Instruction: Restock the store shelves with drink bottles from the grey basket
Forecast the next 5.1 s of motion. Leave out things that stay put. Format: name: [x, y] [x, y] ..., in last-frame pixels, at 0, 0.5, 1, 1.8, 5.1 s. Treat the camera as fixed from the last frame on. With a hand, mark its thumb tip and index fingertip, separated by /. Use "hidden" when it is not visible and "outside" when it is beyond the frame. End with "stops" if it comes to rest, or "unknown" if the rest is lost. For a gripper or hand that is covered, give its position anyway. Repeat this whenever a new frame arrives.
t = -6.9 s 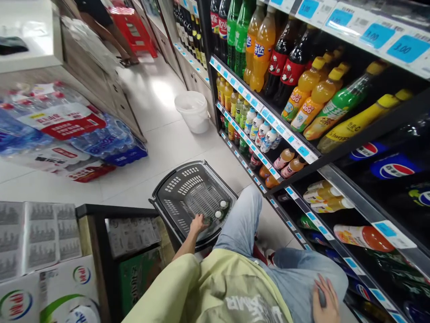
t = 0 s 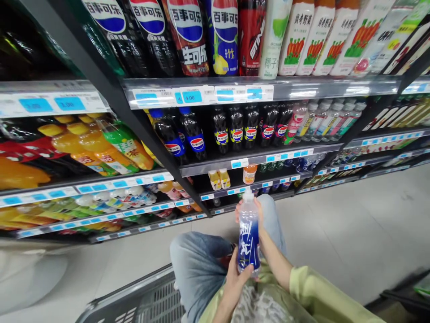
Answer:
blue-label sports drink bottle: [249, 233] [236, 230] [238, 230] [239, 231] [231, 261]
left hand: [248, 261]/[240, 242] [246, 254]/[233, 244] [248, 258]/[230, 240] [225, 253]/[245, 261] [233, 275]/[235, 268]
right hand: [253, 195]/[240, 204] [232, 215]/[229, 215] [235, 212]/[230, 216] [248, 214]/[232, 201] [216, 232]/[211, 261]

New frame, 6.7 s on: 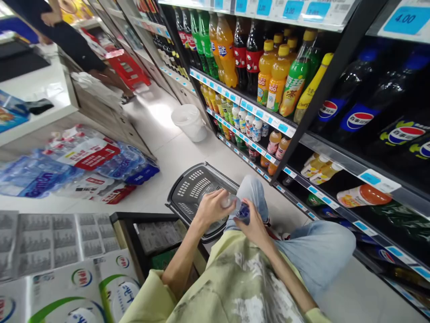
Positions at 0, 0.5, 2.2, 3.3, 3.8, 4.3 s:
blue-label sports drink bottle: [236, 207] [209, 194] hidden hidden [222, 188] [222, 188]
green sports drink bottle with white cap: hidden hidden hidden [407, 215] [402, 223] [396, 232]
left hand: [233, 198]/[228, 201] [207, 190]/[204, 188] unknown
right hand: [236, 219]/[241, 199] [240, 235]/[235, 224] unknown

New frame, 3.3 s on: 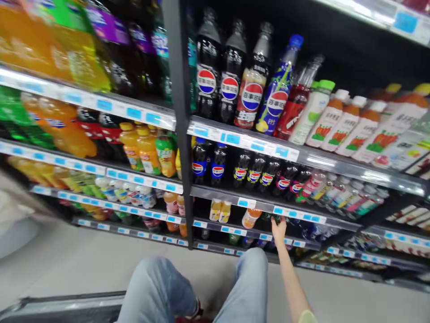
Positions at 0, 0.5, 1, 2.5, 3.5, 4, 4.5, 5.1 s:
green sports drink bottle with white cap: [277, 218] [277, 226] [277, 235] [217, 308] [216, 308] [216, 306] [216, 303] [215, 313]

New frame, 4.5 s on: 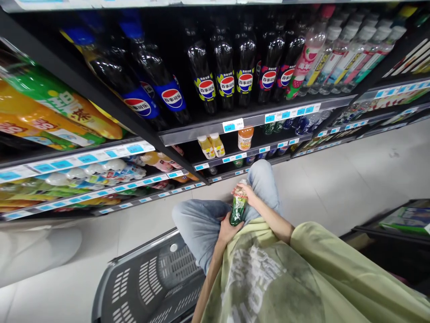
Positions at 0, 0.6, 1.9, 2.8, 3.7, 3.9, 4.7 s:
green sports drink bottle with white cap: [239, 205] [239, 211] [235, 206] [215, 217] [207, 259] [203, 271] [179, 303]
left hand: [243, 222]/[236, 213] [247, 229]/[238, 221] [244, 226]/[234, 217] [214, 233]/[229, 229] [204, 255]/[198, 246] [198, 271]/[196, 268] [178, 299]/[176, 297]
right hand: [235, 182]/[237, 187] [231, 179]/[235, 186] [225, 176]/[229, 184] [217, 221]/[204, 197] [215, 274]/[202, 252] [212, 285]/[194, 264] [263, 207]/[265, 203]

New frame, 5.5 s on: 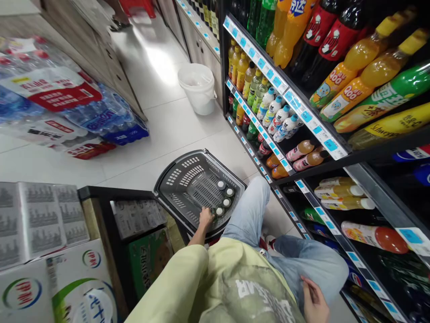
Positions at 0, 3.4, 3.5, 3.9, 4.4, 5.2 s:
green sports drink bottle with white cap: [210, 214] hidden hidden hidden [220, 220] hidden
blue-label sports drink bottle: hidden hidden hidden outside [376, 288] [296, 262]
left hand: [211, 214]/[210, 213] [247, 204]/[249, 199] [251, 203]/[252, 196] [254, 200]/[253, 185] [262, 210]/[263, 202] [281, 265]/[281, 248]
right hand: [304, 281]/[303, 281] outside outside outside [410, 312]/[402, 311] [326, 264]/[322, 258]

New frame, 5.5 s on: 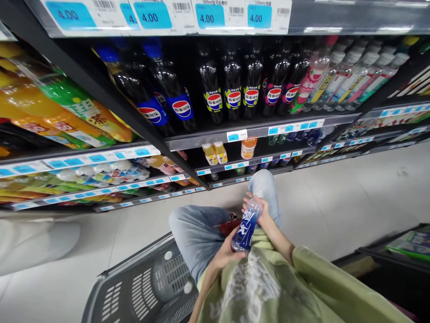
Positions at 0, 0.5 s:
blue-label sports drink bottle: [247, 225] [239, 214]
left hand: [243, 256]/[243, 224] [250, 247]/[232, 213]
right hand: [254, 199]/[248, 194] [239, 189]/[233, 188]

